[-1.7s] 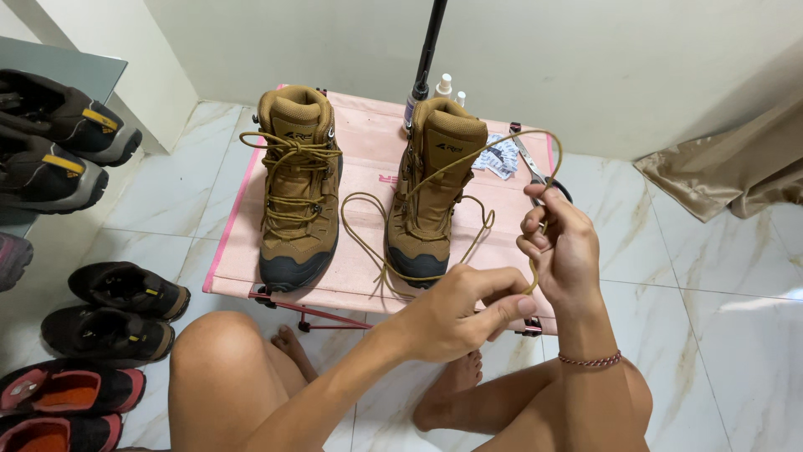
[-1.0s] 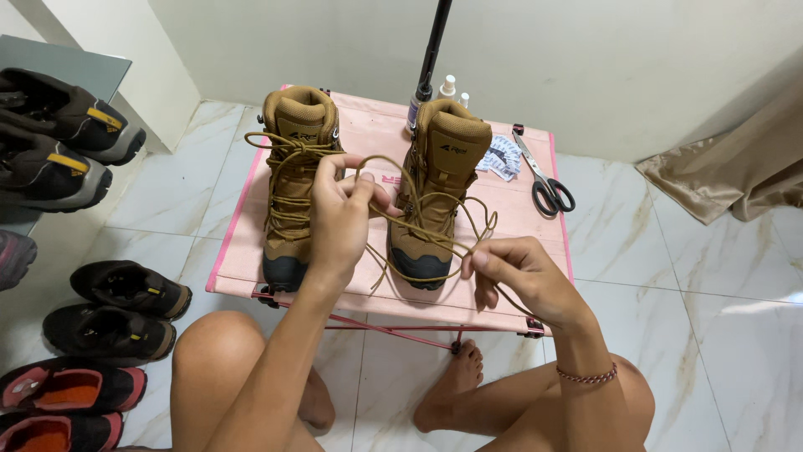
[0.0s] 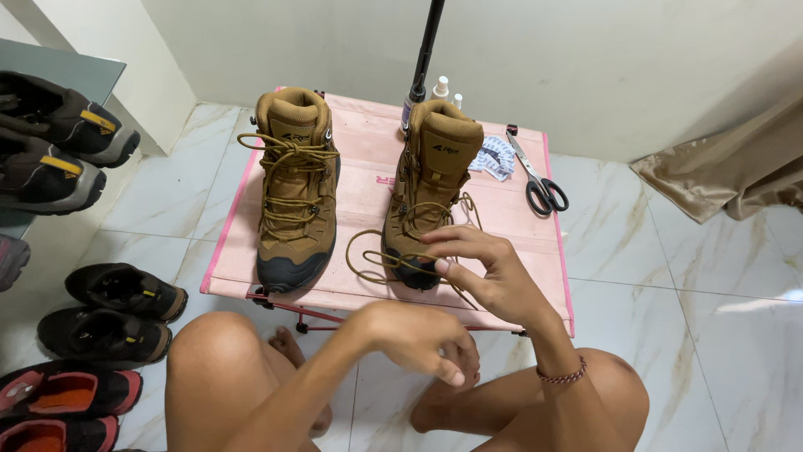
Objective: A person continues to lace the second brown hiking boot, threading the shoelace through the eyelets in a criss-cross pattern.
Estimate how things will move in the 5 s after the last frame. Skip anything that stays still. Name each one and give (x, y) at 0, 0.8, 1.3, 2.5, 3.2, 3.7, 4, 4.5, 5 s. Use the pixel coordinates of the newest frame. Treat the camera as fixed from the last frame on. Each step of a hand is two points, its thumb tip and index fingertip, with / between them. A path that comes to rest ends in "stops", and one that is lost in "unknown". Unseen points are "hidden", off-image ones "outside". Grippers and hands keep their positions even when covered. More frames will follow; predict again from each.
brown shoelace: (414, 255) (461, 268) (404, 286) (433, 267) (456, 219) (423, 213) (437, 217) (459, 254) (447, 268)
left hand: (457, 381)/(472, 382) (415, 214)/(412, 215) (409, 201)/(416, 209) (419, 187)/(432, 197) (441, 233)/(462, 175) (355, 172)/(359, 188) (396, 222)/(431, 197) (462, 245)/(457, 269) (439, 279)/(440, 283)
right hand: (438, 264)/(423, 260) (485, 244)/(480, 255) (427, 437)/(446, 435) (444, 284)/(431, 298) (527, 226)/(503, 237) (492, 251)/(487, 250) (505, 225)/(495, 201) (486, 224)/(475, 213) (503, 213)/(509, 205)

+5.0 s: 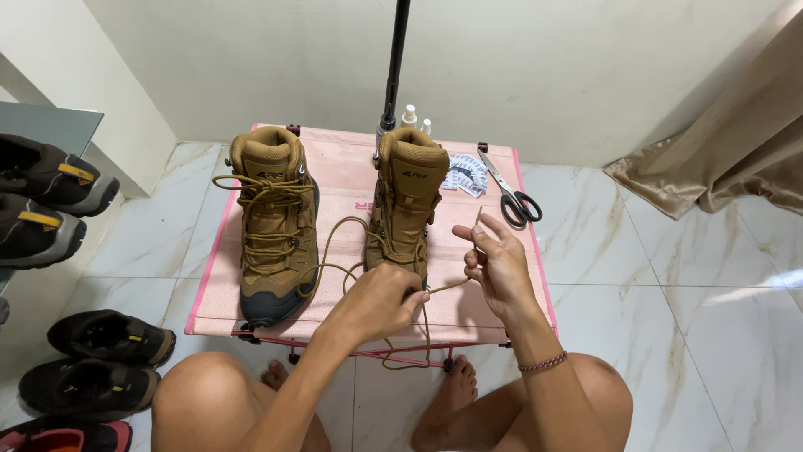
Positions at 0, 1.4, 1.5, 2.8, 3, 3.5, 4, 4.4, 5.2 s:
brown shoelace: (427, 286) (420, 275) (420, 276) (420, 271) (420, 273) (422, 270) (420, 269) (420, 270) (426, 254)
left hand: (419, 298)/(421, 302) (395, 245)/(373, 205) (395, 247)/(374, 207) (395, 248)/(376, 208) stops
right hand: (475, 228)/(482, 220) (432, 246)/(430, 247) (433, 245)/(430, 246) (423, 252)/(434, 235) (425, 247)/(441, 233) (421, 230)/(427, 226) (428, 229)/(426, 229) (431, 228)/(426, 231) (500, 179)/(493, 180)

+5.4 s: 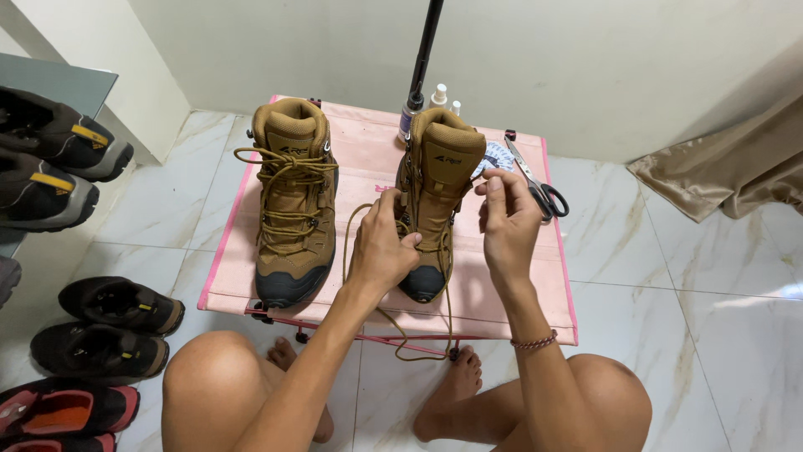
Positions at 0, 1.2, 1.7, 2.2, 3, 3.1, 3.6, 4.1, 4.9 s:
left hand: (414, 241)/(398, 194) (415, 243)/(402, 198) (414, 240)/(399, 193) (416, 238)/(400, 192) (415, 239)/(401, 194) (416, 238)/(401, 193) (415, 239)/(400, 194) (421, 239)/(412, 216) (428, 261)/(434, 252)
right hand: (494, 177)/(485, 174) (484, 190)/(472, 194) (447, 235)/(451, 240) (453, 216)/(468, 202) (451, 218)/(469, 208) (452, 217)/(468, 209) (463, 208)/(474, 211) (466, 200)/(474, 208) (456, 214)/(471, 208)

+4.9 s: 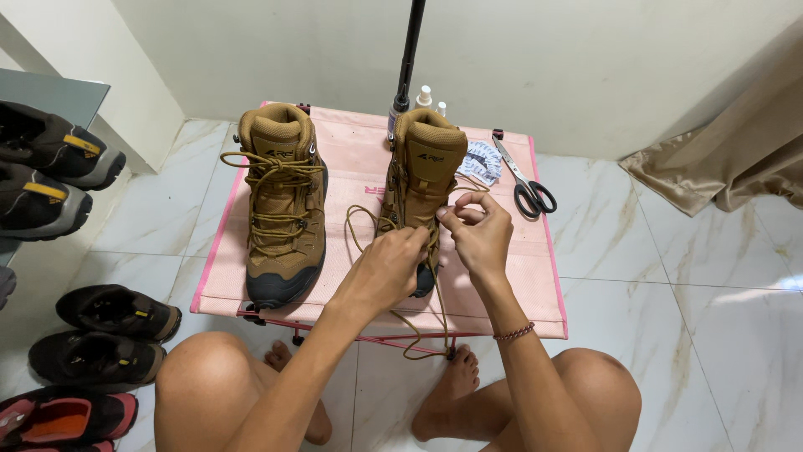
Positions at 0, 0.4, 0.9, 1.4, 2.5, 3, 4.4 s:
left hand: (416, 258)/(422, 249) (416, 257)/(420, 247) (429, 240)/(429, 237) (428, 232)/(427, 231) (416, 230)/(419, 228) (407, 230)/(410, 229) (416, 231)/(415, 228)
right hand: (443, 212)/(458, 205) (478, 191)/(482, 200) (485, 186)/(499, 187) (445, 211)/(453, 207) (451, 211)/(446, 214) (479, 203)/(477, 204) (444, 214)/(456, 210)

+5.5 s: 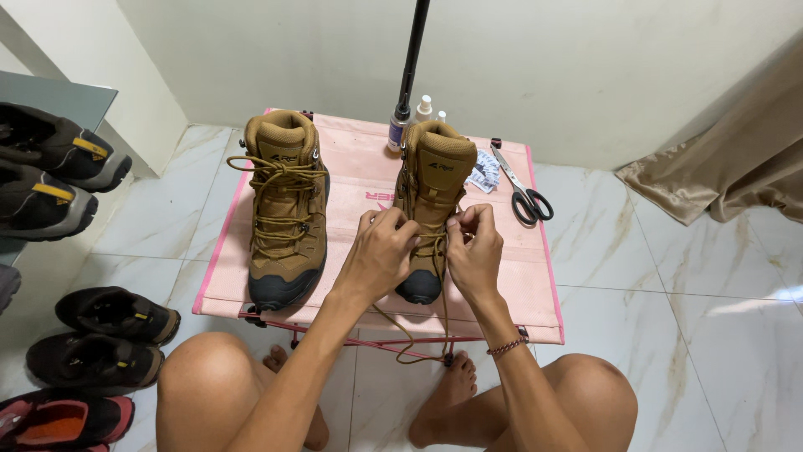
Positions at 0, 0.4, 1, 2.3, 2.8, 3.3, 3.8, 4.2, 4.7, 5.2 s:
left hand: (416, 239)/(416, 238) (416, 240)/(417, 238) (418, 238)/(418, 238) (398, 222)/(401, 209) (398, 226)/(407, 221) (400, 228)/(405, 223) (401, 227)/(408, 223) (396, 226)/(415, 219) (409, 229)/(418, 226) (422, 232)/(416, 235)
right hand: (455, 222)/(463, 223) (471, 212)/(481, 213) (451, 223)/(448, 221) (441, 225)/(456, 219) (450, 217)/(456, 222) (437, 227)/(444, 220) (448, 224)/(448, 226) (465, 211)/(463, 213) (452, 213)/(454, 207) (453, 210)/(455, 211)

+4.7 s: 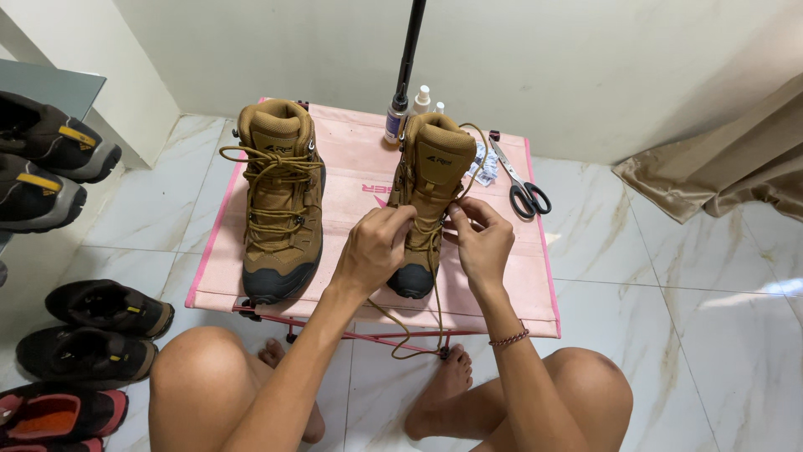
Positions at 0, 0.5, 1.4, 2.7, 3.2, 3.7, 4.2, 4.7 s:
brown shoelace: (430, 236) (434, 236) (436, 235) (411, 225) (444, 254) (423, 214) (418, 243) (419, 230)
left hand: (408, 223)/(417, 220) (421, 226)/(415, 229) (423, 227)/(414, 228) (322, 150)/(343, 166) (445, 239)/(454, 252) (294, 166)/(310, 169) (421, 220)/(417, 222) (351, 179)/(361, 176)
right hand: (451, 207)/(454, 201) (453, 204)/(454, 205) (471, 206)/(468, 209) (451, 244)/(447, 250) (510, 209)/(453, 189) (534, 196)/(503, 216) (420, 243)/(414, 238) (451, 226)/(443, 212)

